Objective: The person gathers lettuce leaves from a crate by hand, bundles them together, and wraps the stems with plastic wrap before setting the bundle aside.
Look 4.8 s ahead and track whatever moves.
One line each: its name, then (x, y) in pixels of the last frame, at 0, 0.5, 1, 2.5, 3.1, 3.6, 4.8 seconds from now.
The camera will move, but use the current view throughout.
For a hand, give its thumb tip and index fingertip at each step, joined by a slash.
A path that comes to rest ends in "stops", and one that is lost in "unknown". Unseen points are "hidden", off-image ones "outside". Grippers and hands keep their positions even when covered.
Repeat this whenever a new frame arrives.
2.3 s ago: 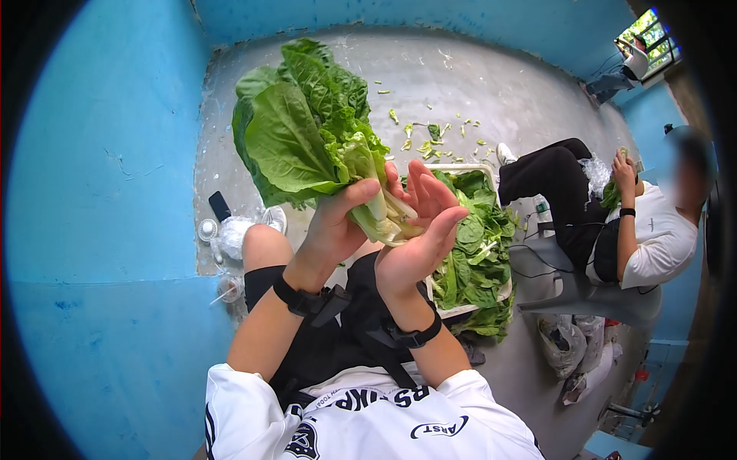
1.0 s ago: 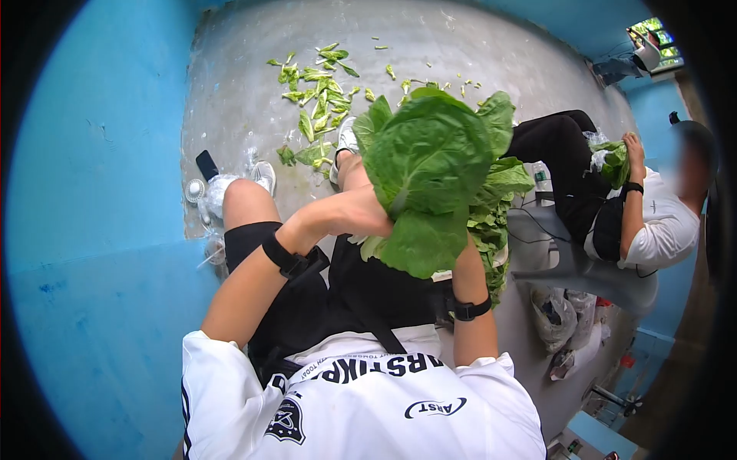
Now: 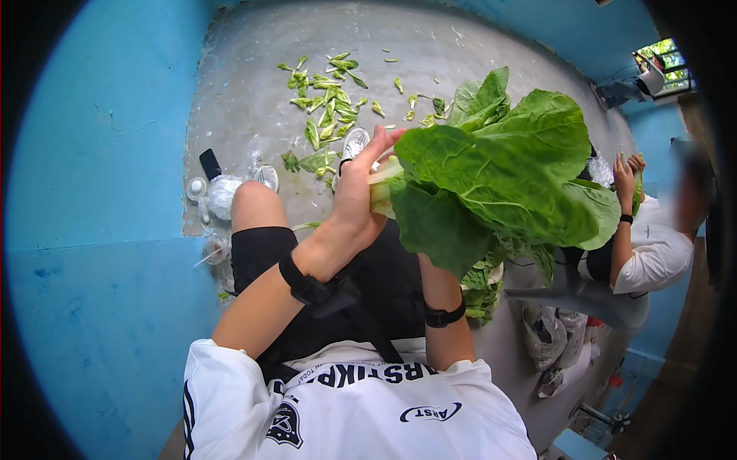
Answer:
bunch of green lettuce leaves: (484, 184) (481, 189) (479, 172) (338, 155) (324, 140) (339, 129) (451, 97)
left hand: (373, 129)/(405, 138) (392, 146)/(396, 164) (398, 173)/(403, 176) (373, 178)/(379, 169) (359, 162)/(366, 153) (360, 172)/(368, 155) (241, 207)/(237, 204)
right hand: (441, 187)/(428, 155) (428, 207)/(417, 176) (422, 234)/(415, 201) (344, 224)/(367, 179) (347, 228)/(389, 163) (333, 208)/(346, 169) (428, 133)/(431, 127)

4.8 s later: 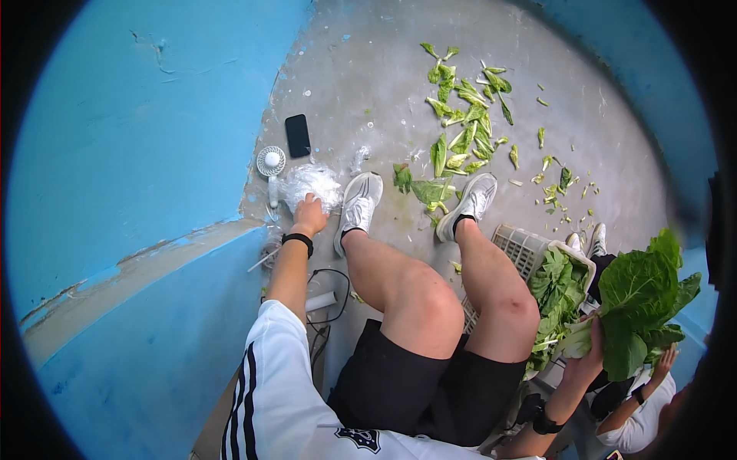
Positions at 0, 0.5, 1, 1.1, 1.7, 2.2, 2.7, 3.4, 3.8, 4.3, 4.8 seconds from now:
bunch of green lettuce leaves: (631, 308) (621, 297) (616, 295) (617, 294) (614, 292) (616, 297) (632, 324) (598, 416) (599, 420) (607, 423) (583, 424)
clear plastic wrap piece: hidden (307, 195) (307, 184) (301, 182) (280, 204) (255, 202) (287, 229) (543, 440) (537, 449) (538, 432) (529, 440)
left hand: (324, 214)/(319, 206) (303, 192)/(301, 189) (286, 190)/(283, 186) (291, 197)/(290, 194) (259, 193)/(257, 185) (239, 195)/(229, 196) (289, 216)/(283, 208) (533, 459)/(548, 442) outside (512, 446)/(509, 437) (513, 447)/(516, 446)
right hand: (593, 324)/(597, 312) (581, 320)/(583, 312) (579, 321)/(594, 307) (575, 321)/(593, 308) (574, 322)/(592, 307) (581, 325)/(597, 310) (588, 348)/(598, 328) (548, 444)/(556, 426) (561, 439)/(571, 421) (583, 429)/(589, 415) (535, 448)/(547, 432)

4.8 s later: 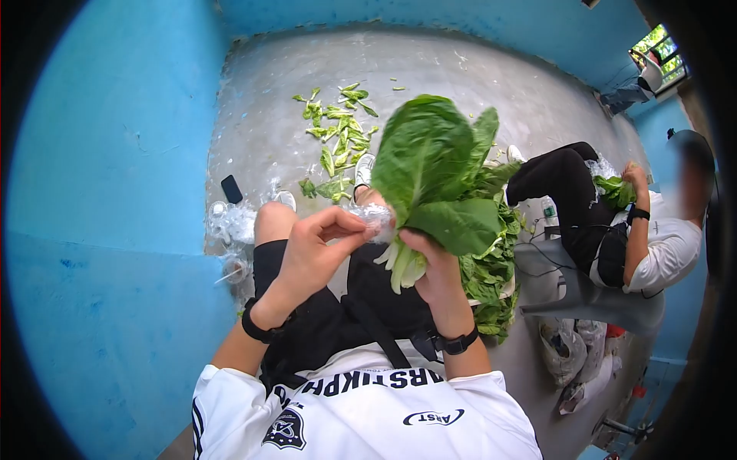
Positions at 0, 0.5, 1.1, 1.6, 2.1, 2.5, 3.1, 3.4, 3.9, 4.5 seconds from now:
bunch of green lettuce leaves: (435, 186) (430, 188) (456, 184) (472, 192) (483, 197) (482, 195) (466, 185) (487, 188) (459, 200) (466, 202)
clear plastic wrap piece: (373, 222) (373, 230) (360, 215) (360, 203) (358, 207) (361, 220) (380, 224) (379, 204) (386, 209) (378, 199)
left hand: (365, 238)/(362, 231) (352, 235)/(360, 222) (333, 220)/(349, 200) (330, 199)/(336, 187) (347, 183)/(340, 185) (358, 187)/(347, 188) (370, 197)/(379, 206) (356, 182)/(362, 195) (397, 232)/(404, 222) (378, 217)/(377, 211)
right hand: (402, 236)/(404, 217) (410, 233)/(403, 213) (437, 233)/(425, 215) (434, 254)/(421, 214) (459, 243)/(441, 197) (454, 237)/(434, 206) (440, 219)/(421, 214) (467, 216)/(445, 215) (411, 240)/(420, 220) (436, 239)/(422, 231)

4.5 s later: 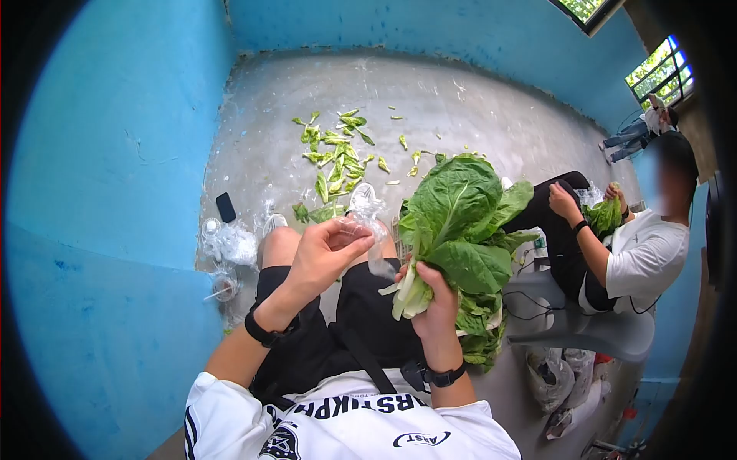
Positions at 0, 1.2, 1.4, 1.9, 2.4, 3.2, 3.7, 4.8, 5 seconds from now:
bunch of green lettuce leaves: (451, 230) (432, 217) (441, 218) (442, 224) (445, 226) (461, 227) (483, 230) (485, 237) (490, 234)
clear plastic wrap piece: (368, 224) (371, 219) (381, 232) (385, 236) (378, 233) (374, 232) (375, 236) (364, 243) (356, 246)
left hand: (368, 241)/(367, 236) (370, 250)/(365, 246) (364, 244)/(363, 236) (354, 248)/(354, 243) (377, 265)/(387, 253) (324, 213)/(332, 214) (324, 219)/(333, 215) (330, 233)/(326, 224) (341, 240)/(335, 235)
right hand: (422, 264)/(409, 256) (407, 245)/(391, 240) (419, 238)/(404, 236) (427, 241)/(409, 241) (413, 258)/(400, 240) (456, 249)/(436, 246) (477, 238)/(463, 236) (481, 249)/(470, 249) (479, 252)/(469, 252)

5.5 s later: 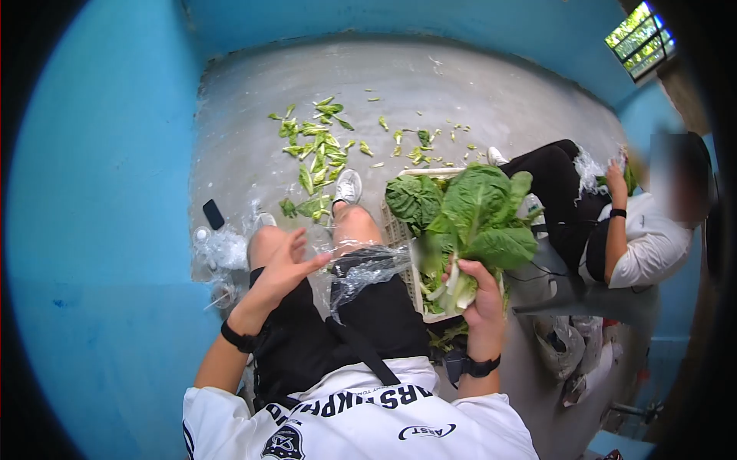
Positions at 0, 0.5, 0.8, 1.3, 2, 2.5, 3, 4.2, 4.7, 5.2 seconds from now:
bunch of green lettuce leaves: (479, 232) (345, 203) (280, 220) (269, 214) (231, 209) (242, 220) (252, 215) (286, 210) (275, 210) (277, 210)
clear plastic wrap piece: (364, 269) (364, 269) (364, 269) (364, 269) (358, 274) (364, 252) (386, 241) (384, 247) (381, 253) (382, 263)
left hand: (325, 256)/(298, 231) (349, 305)/(350, 253) (341, 300)/(326, 252) (312, 267)/(311, 245) (252, 242)/(267, 237) (249, 270)/(282, 241) (266, 258)/(308, 205) (303, 261)/(325, 241) (291, 254)/(316, 240) (289, 259)/(320, 238)
right hand: (464, 261)/(453, 259) (343, 287)/(347, 252) (313, 301)/(311, 268) (304, 304)/(320, 263) (377, 252)/(383, 230) (385, 261)/(390, 251) (402, 245)/(415, 236) (428, 233)/(432, 221) (439, 238)/(444, 214) (419, 254)/(430, 224)

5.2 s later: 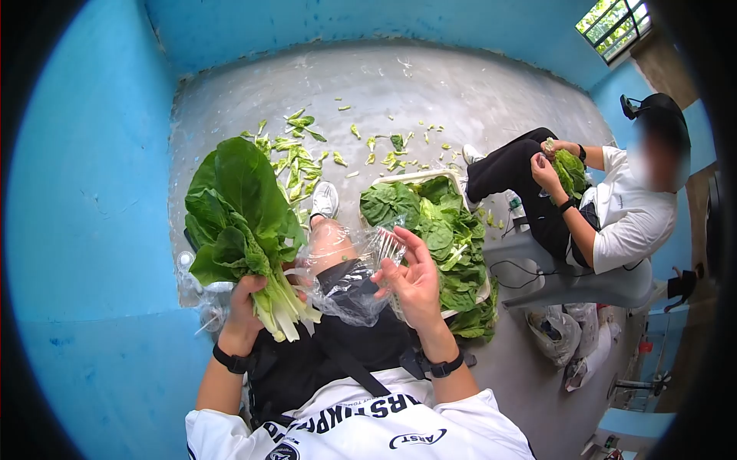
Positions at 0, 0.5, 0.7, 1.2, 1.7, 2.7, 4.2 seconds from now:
bunch of green lettuce leaves: (244, 230) (236, 233) (246, 239) (239, 242) (220, 231) (167, 170) (269, 206)
clear plastic wrap piece: (349, 274) (343, 288) (345, 291) (349, 292) (347, 295) (495, 220) (322, 289)
left hand: (259, 278)/(289, 254) (259, 271)/(276, 262) (267, 278)/(278, 265) (261, 283)/(267, 268) (241, 290)/(261, 270) (185, 238)/(211, 206) (306, 260)/(316, 248)
right hand: (387, 261)/(396, 230) (372, 275)/(382, 238) (376, 271)/(381, 243) (373, 281)/(384, 252) (377, 260)/(383, 264) (508, 228)/(510, 236) (306, 297)/(341, 264)

